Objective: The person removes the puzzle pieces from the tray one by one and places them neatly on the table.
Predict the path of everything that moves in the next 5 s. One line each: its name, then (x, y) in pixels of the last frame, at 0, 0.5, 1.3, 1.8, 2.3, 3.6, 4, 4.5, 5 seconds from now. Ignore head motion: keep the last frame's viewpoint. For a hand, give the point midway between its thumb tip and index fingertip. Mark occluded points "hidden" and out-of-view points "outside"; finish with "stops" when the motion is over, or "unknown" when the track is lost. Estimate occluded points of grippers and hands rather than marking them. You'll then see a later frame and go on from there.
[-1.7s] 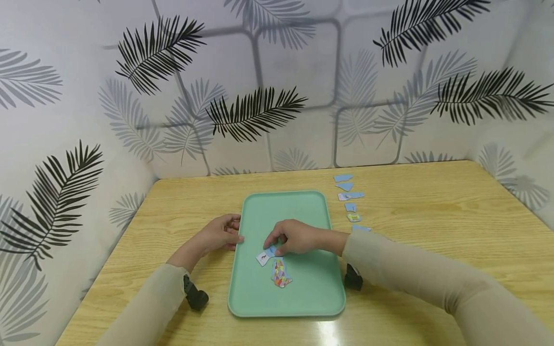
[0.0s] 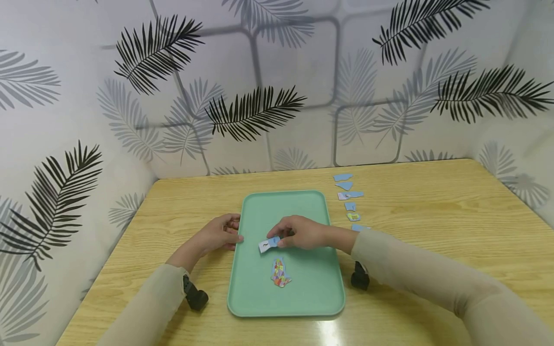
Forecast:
blue and white puzzle piece: (270, 243) (280, 235) (314, 223) (338, 222) (354, 231) (363, 242) stops
right hand: (275, 236) (285, 229) (317, 220) (339, 218) (353, 226) (361, 235) stops

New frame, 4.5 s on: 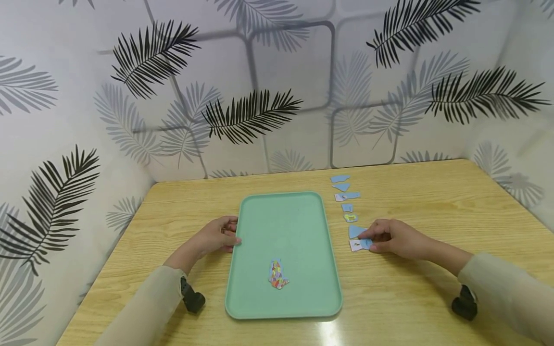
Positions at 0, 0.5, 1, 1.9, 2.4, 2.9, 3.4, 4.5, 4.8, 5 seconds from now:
right hand: (358, 237) (358, 237) (350, 233) (306, 240) (285, 249) (275, 256) (276, 265) (277, 264) (278, 262) (281, 258)

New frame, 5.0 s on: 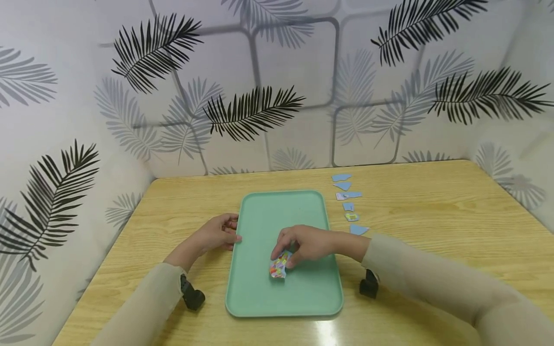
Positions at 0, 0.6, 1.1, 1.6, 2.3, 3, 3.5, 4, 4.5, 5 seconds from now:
multicolored puzzle piece: (280, 265) (294, 256) (318, 245) (336, 245) (359, 254) (367, 260) stops
right hand: (281, 256) (295, 248) (317, 237) (333, 238) (354, 245) (361, 252) stops

